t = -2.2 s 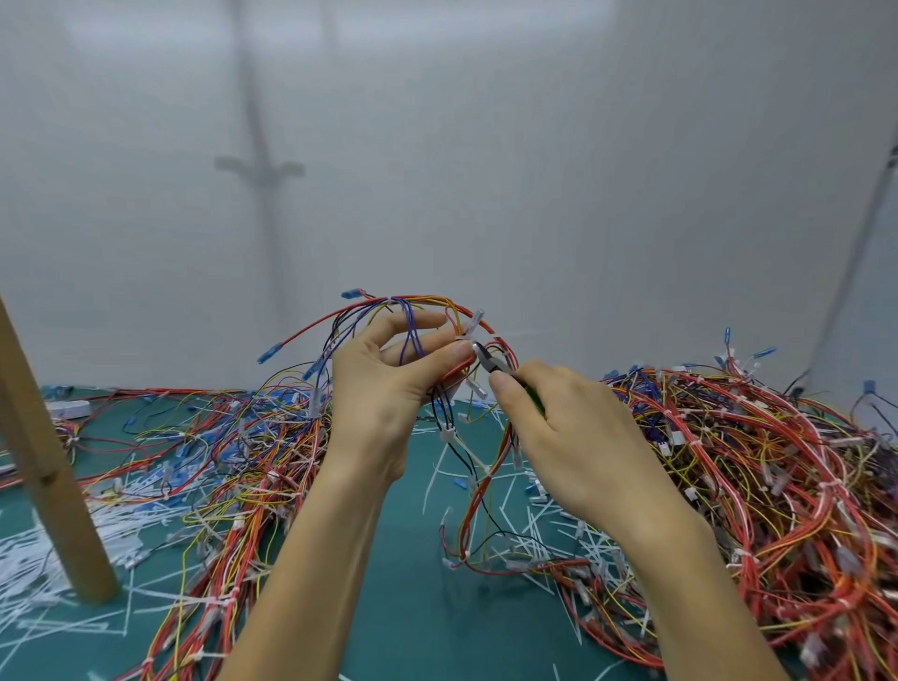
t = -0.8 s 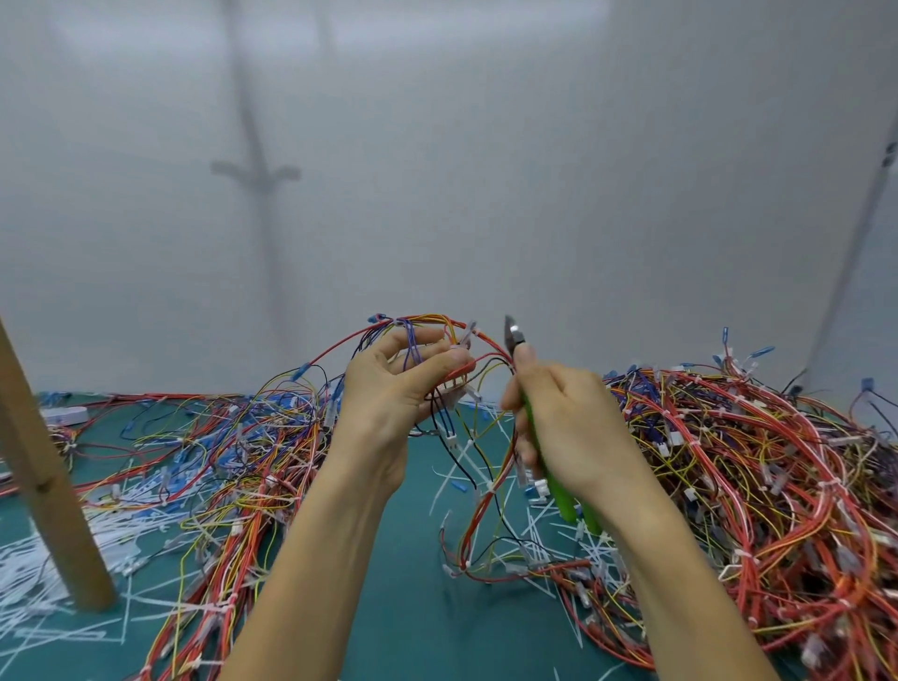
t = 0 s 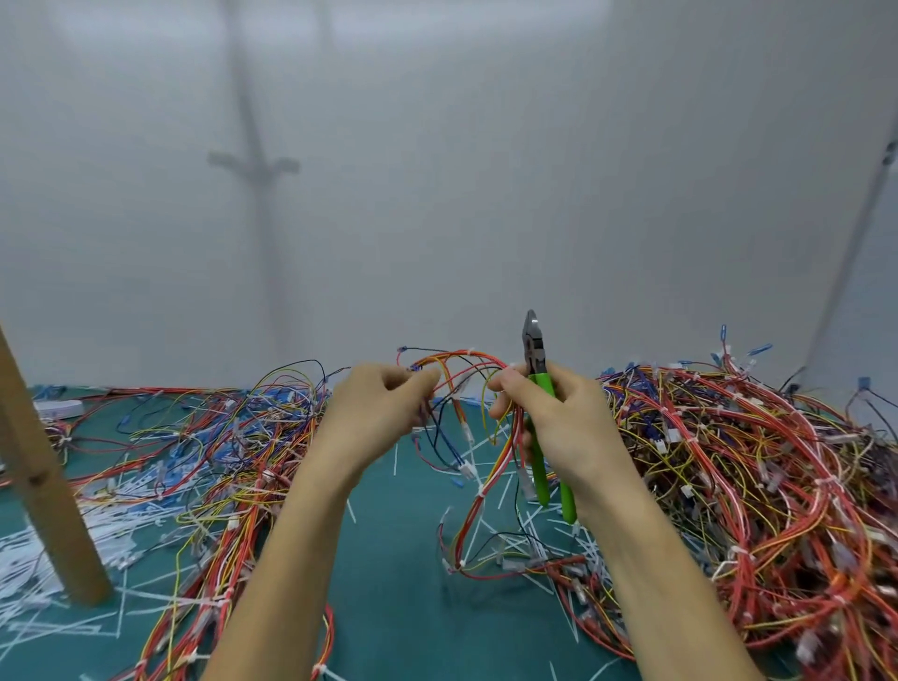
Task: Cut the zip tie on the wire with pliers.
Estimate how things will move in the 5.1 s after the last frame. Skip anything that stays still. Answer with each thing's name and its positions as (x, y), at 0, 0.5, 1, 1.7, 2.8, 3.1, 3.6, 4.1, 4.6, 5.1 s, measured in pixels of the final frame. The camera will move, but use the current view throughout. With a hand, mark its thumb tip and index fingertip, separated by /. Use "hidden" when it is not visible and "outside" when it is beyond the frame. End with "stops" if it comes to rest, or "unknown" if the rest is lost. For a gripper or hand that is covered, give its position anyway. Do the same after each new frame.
green-handled cutting pliers: (544, 411) (528, 409) (530, 430) (525, 426) (522, 440) (527, 421) (538, 411) (530, 409) (555, 407) (559, 409)
red multicolored wire harness: (498, 376) (484, 392) (465, 384) (466, 384) (466, 388) (462, 383) (485, 377) (474, 392) (473, 399) (464, 384)
left hand: (433, 369)/(434, 401) (481, 363)/(488, 371) (455, 353)/(457, 347) (463, 355)/(465, 351) (464, 361)/(465, 358) (432, 350)/(443, 340) (442, 369)/(435, 363) (492, 397)/(496, 357) (485, 398)/(486, 356) (466, 376)/(461, 338)
right hand: (503, 369)/(492, 386) (475, 377)/(475, 387) (492, 366)/(491, 435) (493, 366)/(487, 439) (489, 367)/(490, 448) (467, 373)/(476, 413) (480, 397)/(479, 381) (480, 403)/(467, 374) (495, 389)/(510, 386) (506, 358)/(518, 379)

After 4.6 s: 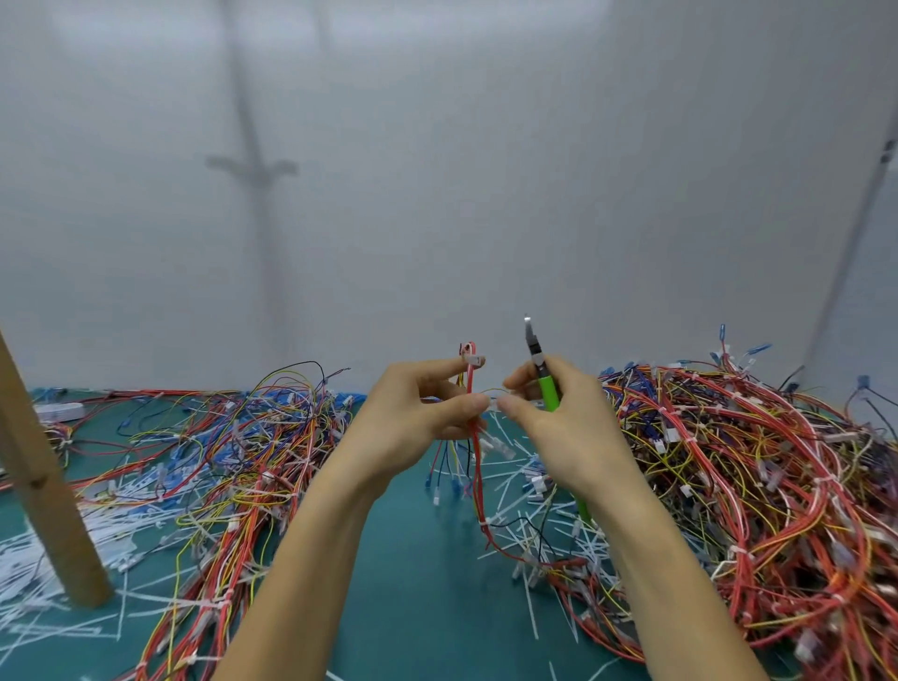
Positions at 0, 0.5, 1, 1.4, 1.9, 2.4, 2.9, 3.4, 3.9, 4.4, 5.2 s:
green-handled cutting pliers: (553, 407) (557, 410) (525, 445) (526, 444) (529, 444) (526, 446) (534, 434) (525, 438) (538, 407) (552, 414) (547, 452)
red multicolored wire harness: (471, 400) (462, 385) (457, 372) (460, 375) (460, 374) (460, 377) (448, 373) (435, 351) (435, 341) (428, 330) (427, 330)
left hand: (483, 399)/(484, 356) (463, 376)/(459, 339) (463, 371)/(455, 330) (457, 372)/(459, 333) (456, 374)/(458, 336) (455, 376)/(459, 340) (443, 362)/(439, 329) (427, 345)/(423, 312) (492, 399)/(482, 363) (479, 373)/(468, 334) (475, 370)/(467, 328)
right hand: (493, 389)/(508, 386) (504, 359)/(516, 380) (484, 383)/(488, 454) (485, 381)/(489, 452) (487, 381)/(504, 453) (481, 381)/(504, 452) (501, 354)/(494, 426) (475, 439)/(479, 437) (500, 384)/(498, 382) (510, 354)/(502, 394) (509, 384)/(507, 457)

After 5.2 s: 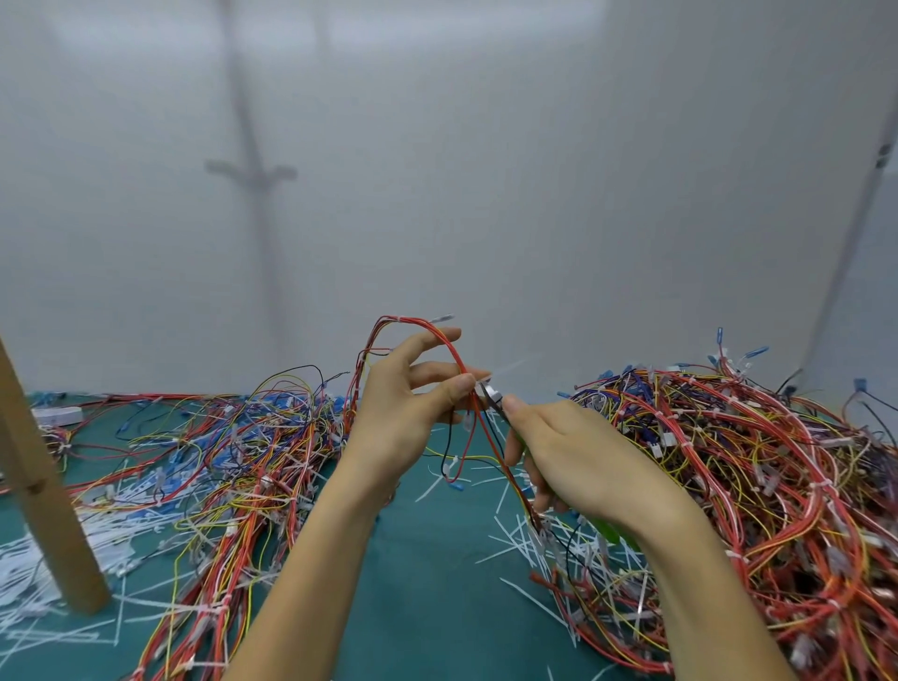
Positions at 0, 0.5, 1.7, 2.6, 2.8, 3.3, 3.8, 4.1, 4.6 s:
green-handled cutting pliers: (544, 456) (536, 460) (548, 500) (512, 493) (498, 491) (502, 487) (498, 448) (496, 455) (503, 470)
red multicolored wire harness: (425, 334) (426, 339) (374, 339) (376, 353) (385, 376) (399, 400) (427, 426) (418, 421) (413, 427)
left hand: (473, 374)/(464, 333) (473, 376)/(463, 336) (390, 324)/(381, 318) (395, 345)/(407, 352) (417, 333)/(411, 351) (406, 382)/(436, 382) (462, 406)/(461, 420) (444, 412)/(448, 408) (445, 392)/(452, 396)
right hand: (506, 389)/(505, 462) (499, 387)/(508, 467) (492, 478)/(518, 473) (484, 463)/(508, 469) (459, 447)/(460, 470) (452, 457)/(461, 450) (451, 439)/(454, 415) (457, 408)/(450, 434) (455, 411)/(465, 466)

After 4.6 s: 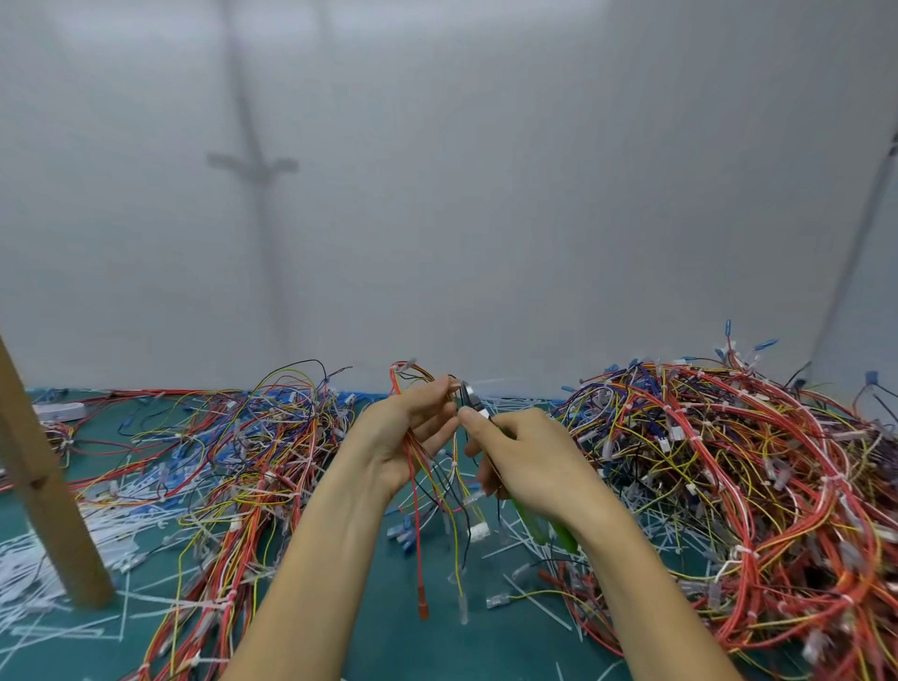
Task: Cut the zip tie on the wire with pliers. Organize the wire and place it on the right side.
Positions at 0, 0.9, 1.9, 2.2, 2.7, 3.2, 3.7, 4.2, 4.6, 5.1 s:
green-handled cutting pliers: (512, 463) (508, 459) (512, 467) (509, 467) (557, 504) (547, 519) (539, 535) stops
red multicolored wire harness: (418, 421) (419, 424) (424, 423) (424, 423) (386, 401) (397, 394) (477, 363) (518, 452) (461, 452) (483, 427)
left hand: (451, 386)/(458, 389) (462, 374)/(467, 371) (468, 385)/(472, 386) (465, 384)/(467, 387) (373, 328)/(396, 366) (390, 325)/(430, 350) (460, 380)/(501, 406) (434, 372)/(445, 428) (435, 350)/(446, 350) (447, 321)/(423, 314)
right hand: (462, 404)/(471, 461) (463, 395)/(470, 459) (471, 401)/(484, 470) (472, 398)/(483, 466) (490, 483)/(522, 469) (495, 477)/(522, 466) (543, 371)/(491, 407) (504, 395)/(507, 406) (460, 463)/(445, 478) (486, 440)/(474, 434)

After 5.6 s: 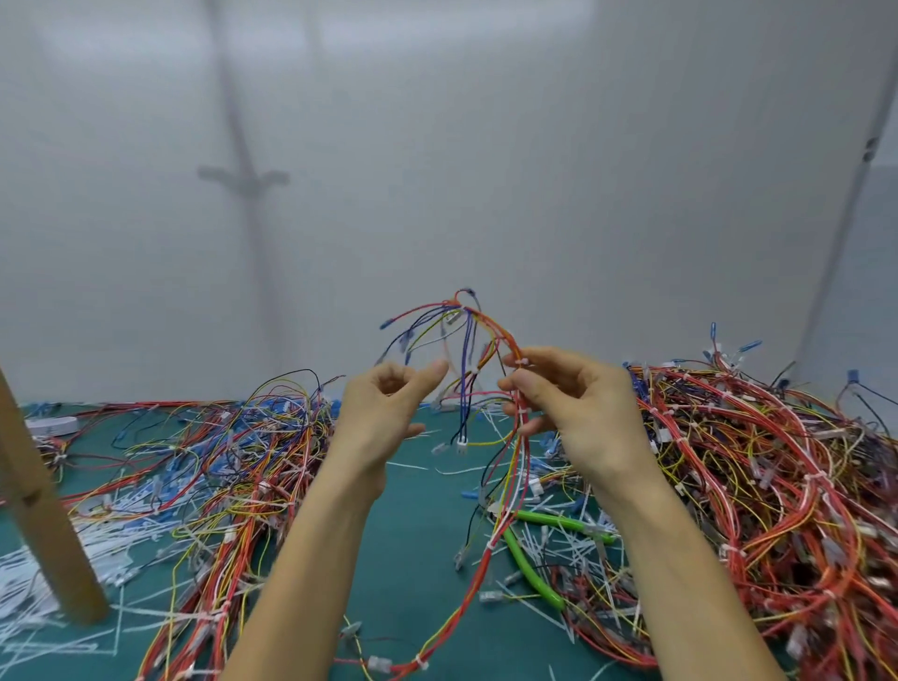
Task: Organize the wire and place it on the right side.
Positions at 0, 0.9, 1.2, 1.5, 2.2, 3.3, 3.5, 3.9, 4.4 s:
red multicolored wire harness: (516, 400) (463, 401) (430, 393) (428, 401) (507, 373) (589, 303) (672, 248) (691, 374) (667, 404)
left hand: (442, 356)/(431, 386) (479, 394)/(482, 358) (450, 374)/(448, 335) (439, 366)/(433, 334) (493, 434)/(489, 362) (513, 400)/(530, 393) (576, 369)/(595, 333) (717, 489)/(709, 476) (626, 440)/(626, 431)
right hand: (513, 372)/(505, 357) (539, 371)/(528, 346) (473, 423)/(454, 433) (479, 399)/(458, 395) (549, 366)/(545, 348) (641, 292)/(652, 273) (736, 239)/(753, 219) (729, 371)/(754, 331) (672, 417)/(708, 387)

